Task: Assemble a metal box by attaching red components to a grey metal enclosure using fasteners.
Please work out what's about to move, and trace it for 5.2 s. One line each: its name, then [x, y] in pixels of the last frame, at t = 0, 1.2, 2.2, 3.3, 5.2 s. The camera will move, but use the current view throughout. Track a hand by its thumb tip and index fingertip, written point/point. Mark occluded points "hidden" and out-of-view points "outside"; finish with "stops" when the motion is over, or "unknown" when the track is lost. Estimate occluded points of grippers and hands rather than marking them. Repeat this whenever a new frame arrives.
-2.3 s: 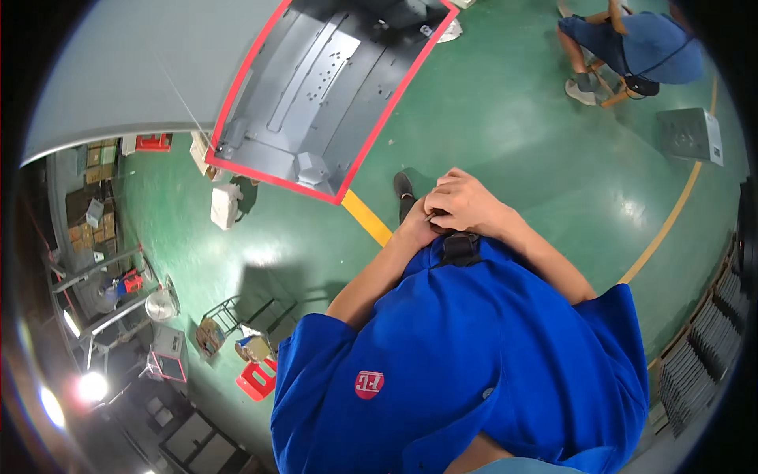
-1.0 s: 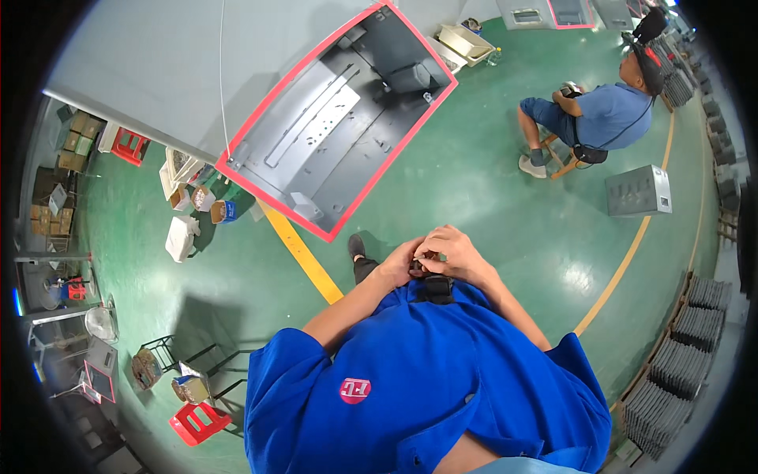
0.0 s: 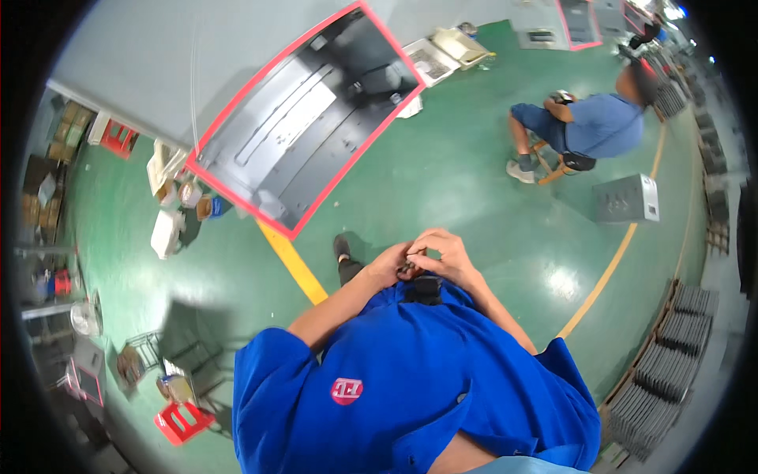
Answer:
handful of silver screws: [406, 269] [395, 263] [395, 254] hidden [454, 198]
left hand: [416, 243]/[418, 255] [410, 252]/[400, 263] [412, 241]/[418, 251] [357, 266]/[353, 272] [470, 184]/[471, 193]
right hand: [413, 258]/[414, 252] [401, 241]/[394, 249] [409, 262]/[414, 254] [402, 259]/[413, 257] [477, 187]/[479, 191]

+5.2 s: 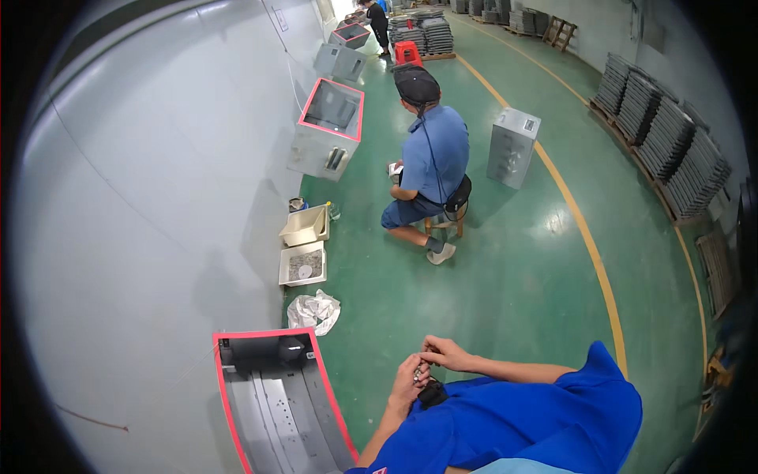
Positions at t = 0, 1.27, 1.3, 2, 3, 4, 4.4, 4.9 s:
handful of silver screws: [419, 374] [336, 255] [336, 255] [280, 253] [278, 243] [277, 247] [277, 234] [280, 236]
small silver screw: hidden [311, 153] [308, 148] [265, 120] stops
small silver screw: hidden hidden hidden hidden hidden hidden [275, 220] [304, 143]
left hand: [417, 355]/[424, 358] [328, 246]/[334, 249] [328, 245]/[334, 249] [277, 244]/[281, 245] [276, 235]/[279, 237] [274, 239]/[278, 242] [275, 225]/[280, 229] [277, 227]/[281, 230]
right hand: [422, 355]/[427, 353] [339, 212]/[341, 210] [338, 206]/[340, 204] [307, 147]/[307, 150] [298, 141]/[295, 142] [298, 155]/[292, 153] [278, 220]/[280, 221] [303, 146]/[301, 148]

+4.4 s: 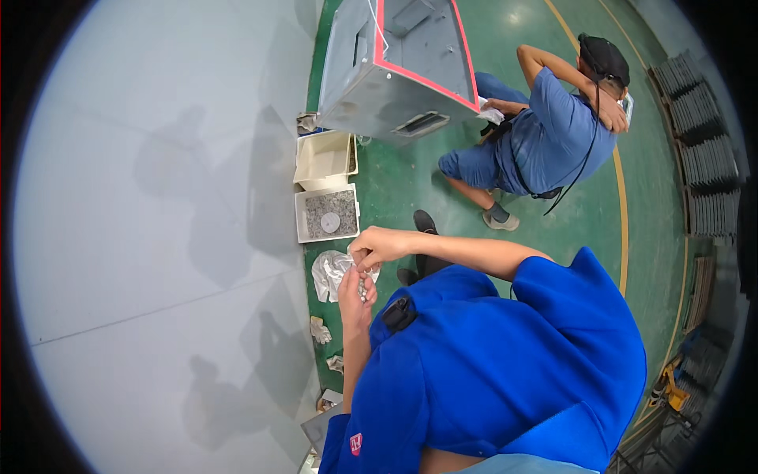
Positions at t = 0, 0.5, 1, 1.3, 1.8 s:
small silver screw: [354, 265] [385, 83] [376, 73] [373, 71] [385, 63]
right hand: [362, 269]/[365, 266] [382, 88]/[378, 91] [380, 72]/[376, 75] [377, 69]/[372, 73] [393, 59]/[380, 66]

